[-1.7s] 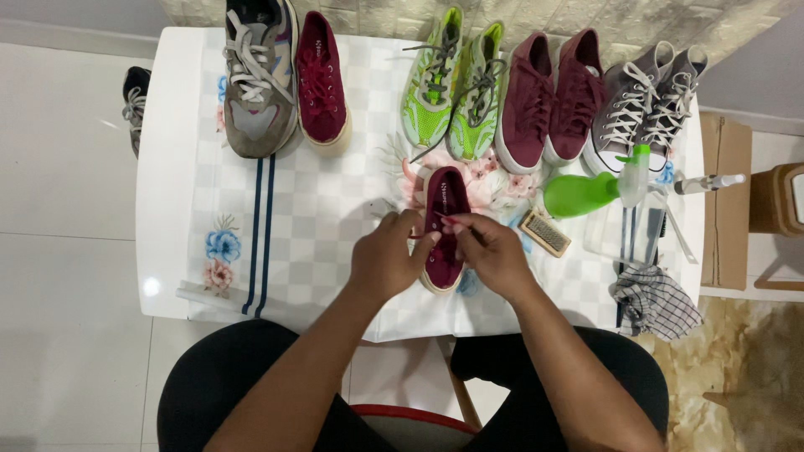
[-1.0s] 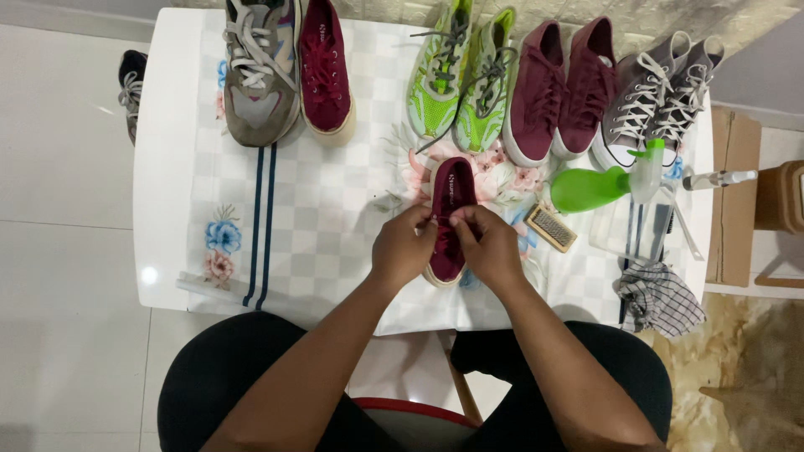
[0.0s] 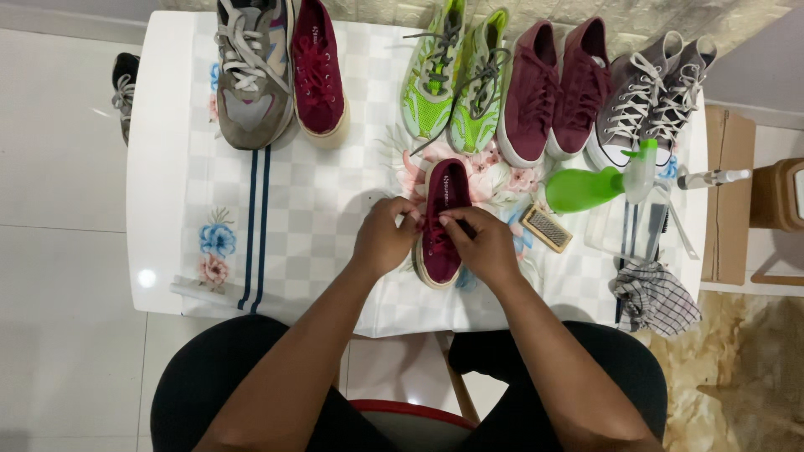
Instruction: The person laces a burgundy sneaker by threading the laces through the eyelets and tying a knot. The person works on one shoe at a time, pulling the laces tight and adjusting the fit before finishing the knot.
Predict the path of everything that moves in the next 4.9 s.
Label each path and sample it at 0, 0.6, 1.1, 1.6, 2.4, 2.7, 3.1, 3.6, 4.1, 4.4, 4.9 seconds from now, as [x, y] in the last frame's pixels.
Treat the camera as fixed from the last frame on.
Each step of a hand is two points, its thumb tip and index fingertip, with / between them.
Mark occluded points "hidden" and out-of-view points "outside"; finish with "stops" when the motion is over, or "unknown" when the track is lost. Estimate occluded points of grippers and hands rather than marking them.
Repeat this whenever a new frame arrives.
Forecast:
burgundy shoelace: [435, 226] [406, 214] [410, 217] [409, 218] [422, 222] [455, 226] stops
left hand: [415, 212]/[416, 214] [288, 157]/[292, 159] [385, 236]/[389, 214] [347, 224]/[342, 199] [377, 154]/[379, 129] [455, 225]/[460, 221] [445, 224]/[449, 218] [447, 224]/[448, 226] [453, 223]/[455, 221] [448, 226]/[455, 220] [450, 225]/[451, 197]
right hand: [443, 218]/[443, 215] [467, 204]/[460, 207] [468, 210]/[460, 205] [468, 212]/[461, 207] [459, 226]/[465, 224] [460, 230]/[460, 221] [462, 233]/[457, 222] [461, 232]/[454, 220] [465, 225]/[456, 220] stops

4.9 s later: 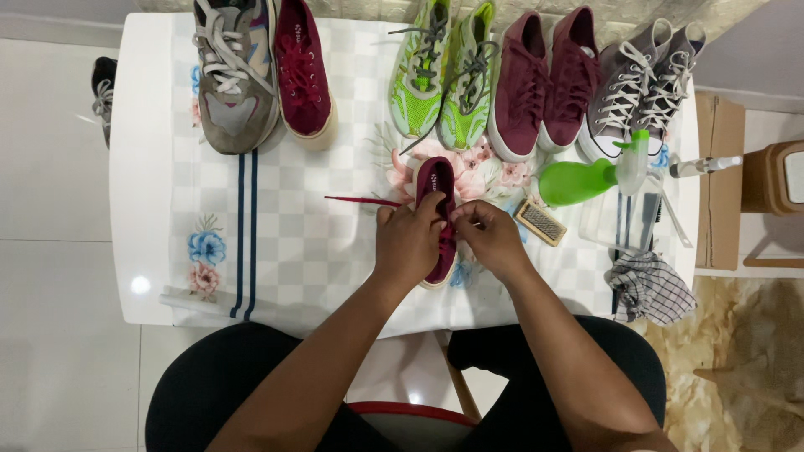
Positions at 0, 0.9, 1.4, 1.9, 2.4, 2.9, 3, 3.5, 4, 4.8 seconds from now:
burgundy shoelace: [447, 229] [441, 225] [450, 227] [455, 231] [463, 269] [450, 241] [442, 239] [441, 233] [437, 236] [434, 240]
left hand: [442, 222]/[442, 194] [438, 256]/[444, 201] [433, 255]/[444, 203] [427, 231]/[413, 211] [375, 258]/[378, 281] [433, 243]/[451, 231] [430, 245]/[430, 218] [432, 233]/[438, 222] [434, 238]/[443, 232] [424, 230]/[429, 224]
right hand: [458, 220]/[452, 213] [463, 223]/[452, 231] [515, 191]/[518, 204] [529, 192]/[528, 195] [559, 230]/[551, 226] [462, 228]/[448, 212] [449, 237]/[436, 221] [445, 233]/[437, 235] [448, 229]/[444, 229] [442, 238]/[431, 234]

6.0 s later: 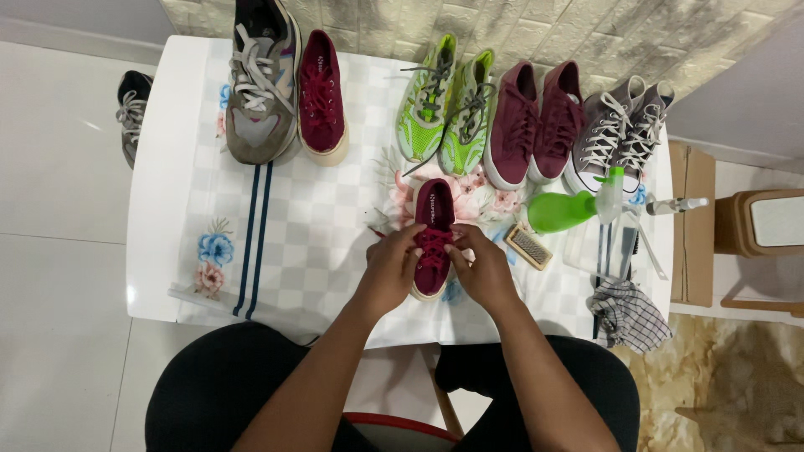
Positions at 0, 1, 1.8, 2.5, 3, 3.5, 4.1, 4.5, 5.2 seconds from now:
left hand: [418, 248]/[424, 226] [429, 239]/[428, 245] [434, 236]/[443, 238] [435, 244]/[431, 237] [437, 248]/[439, 241] [433, 245]/[433, 239] [431, 236]/[428, 239] [434, 238]/[431, 241] [424, 233]/[428, 241]
right hand: [446, 249]/[450, 230] [463, 236]/[465, 248] [445, 235]/[435, 231] [439, 245]/[436, 236] [442, 240]/[444, 232] [438, 251]/[432, 244] [438, 246]/[446, 233] [437, 244]/[436, 240] [428, 252]/[430, 244]

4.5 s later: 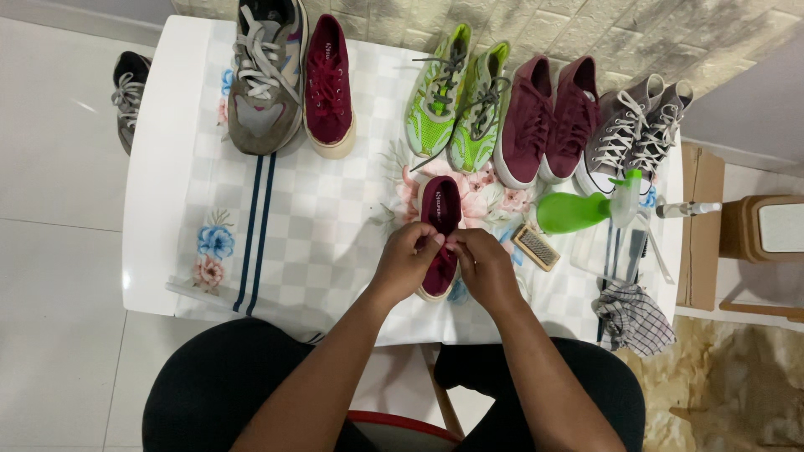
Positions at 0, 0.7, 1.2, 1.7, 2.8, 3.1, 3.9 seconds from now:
burgundy sneaker with cream sole: [438, 236] [438, 236] [438, 236] [438, 236] [438, 236] [437, 232] [406, 169]
left hand: [444, 236]/[440, 239] [434, 231]/[437, 239] [433, 234]/[434, 244] [432, 231]/[433, 238] [411, 233]/[411, 224] [422, 246]/[425, 235] [397, 279]/[385, 237]
right hand: [448, 242]/[446, 239] [438, 251]/[440, 243] [444, 250]/[443, 236] [449, 238]/[450, 234] [471, 246]/[473, 228] [416, 278]/[455, 233] [374, 221]/[428, 169]

